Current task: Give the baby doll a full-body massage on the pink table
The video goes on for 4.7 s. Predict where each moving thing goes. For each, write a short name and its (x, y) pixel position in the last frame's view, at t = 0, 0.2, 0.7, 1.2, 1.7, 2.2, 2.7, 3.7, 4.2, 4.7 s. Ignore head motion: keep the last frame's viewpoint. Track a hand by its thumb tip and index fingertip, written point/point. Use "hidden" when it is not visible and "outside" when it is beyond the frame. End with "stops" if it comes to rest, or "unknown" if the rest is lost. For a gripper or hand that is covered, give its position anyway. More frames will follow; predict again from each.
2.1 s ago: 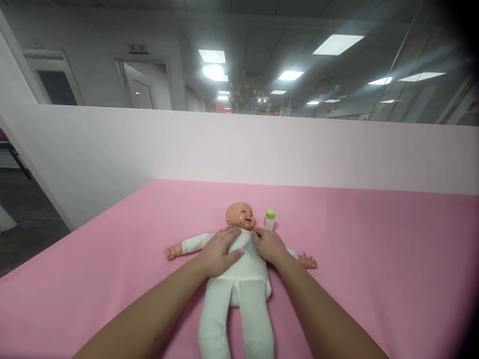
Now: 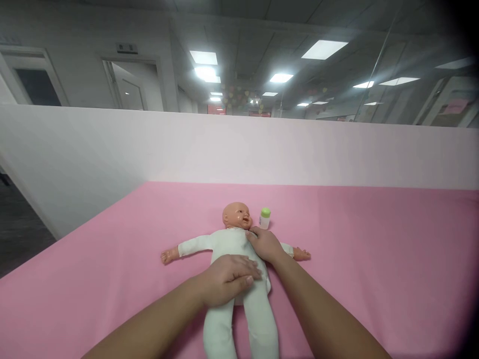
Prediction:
left hand: (257, 278)/(265, 276) (247, 262)/(255, 246) (232, 242)/(236, 229) (227, 237)/(230, 230) (226, 234)/(231, 232) (224, 235)/(228, 232) (211, 244)/(213, 245) (200, 229)/(192, 215) (188, 220)/(185, 217) (189, 224)/(190, 223)
right hand: (249, 231)/(248, 235) (250, 231)/(248, 238) (249, 232)/(248, 235) (225, 296)/(217, 296) (228, 261)/(223, 242) (247, 233)/(248, 233) (263, 244)/(258, 233) (269, 232)/(274, 229) (277, 235)/(282, 217) (283, 230)/(284, 220)

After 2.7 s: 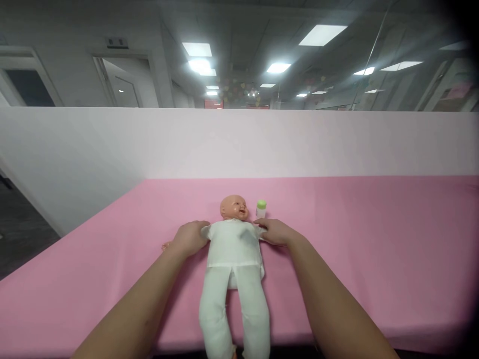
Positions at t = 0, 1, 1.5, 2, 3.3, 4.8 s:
left hand: (208, 236)/(209, 237) (196, 223)/(189, 209) (185, 214)/(183, 211) (186, 218)/(187, 218) (183, 219)/(181, 216) (183, 221)/(183, 217)
right hand: (258, 234)/(253, 224) (264, 223)/(269, 220) (272, 226)/(277, 208) (277, 220)/(279, 211) (283, 213)/(284, 214) (283, 219)/(281, 212)

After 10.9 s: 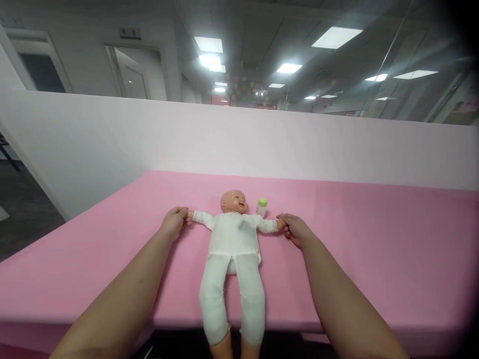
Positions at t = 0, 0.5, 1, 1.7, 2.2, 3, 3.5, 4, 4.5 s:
left hand: (190, 211)/(187, 211) (191, 212)/(189, 208) (191, 208)/(189, 210) (189, 213)/(188, 209) (191, 212)/(188, 210) (199, 209)/(196, 206) (209, 212)/(206, 204) (223, 234)/(230, 230) (219, 221)/(220, 213)
right hand: (279, 216)/(279, 218) (278, 219)/(278, 215) (277, 216)/(281, 220) (278, 218)/(279, 218) (276, 220)/(277, 218) (269, 219)/(272, 219) (269, 212)/(273, 202) (250, 236)/(237, 232) (260, 218)/(258, 210)

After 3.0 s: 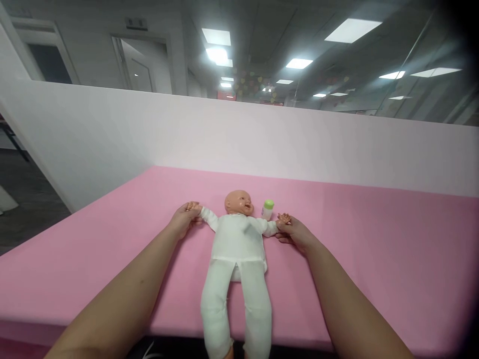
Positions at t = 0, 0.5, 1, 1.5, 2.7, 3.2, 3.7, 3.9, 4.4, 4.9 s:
left hand: (202, 209)/(199, 205) (213, 213)/(209, 204) (227, 237)/(234, 233) (223, 223)/(224, 214) (210, 213)/(208, 209) (222, 231)/(226, 224) (222, 228)/(223, 219) (214, 215)/(212, 213) (200, 209)/(196, 210) (218, 218)/(217, 209)
right hand: (276, 223)/(278, 222) (277, 216)/(281, 204) (256, 241)/(242, 235) (266, 222)/(264, 213) (276, 216)/(278, 208) (260, 243)/(253, 231) (259, 240)/(253, 228) (268, 224)/(265, 219) (278, 218)/(276, 217) (266, 224)/(262, 214)

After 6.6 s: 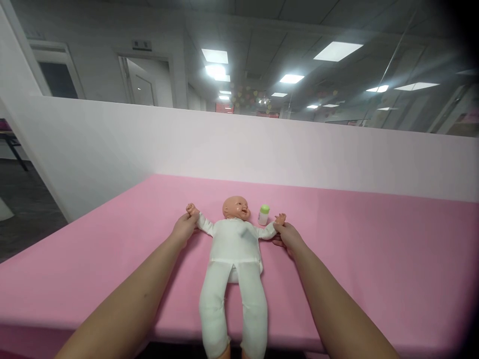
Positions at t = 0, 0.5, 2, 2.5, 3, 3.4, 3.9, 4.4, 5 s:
left hand: (200, 211)/(200, 214) (217, 223)/(217, 219) (218, 222)/(218, 222) (202, 211)/(203, 218) (209, 215)/(209, 220) (222, 231)/(224, 223) (221, 229)/(222, 221) (205, 213)/(204, 217) (203, 215)/(202, 217)
right hand: (273, 223)/(274, 219) (258, 230)/(255, 220) (268, 220)/(264, 221) (272, 222)/(273, 220) (264, 227)/(263, 214) (253, 237)/(247, 230) (256, 238)/(251, 224) (271, 219)/(269, 216) (270, 222)/(270, 214)

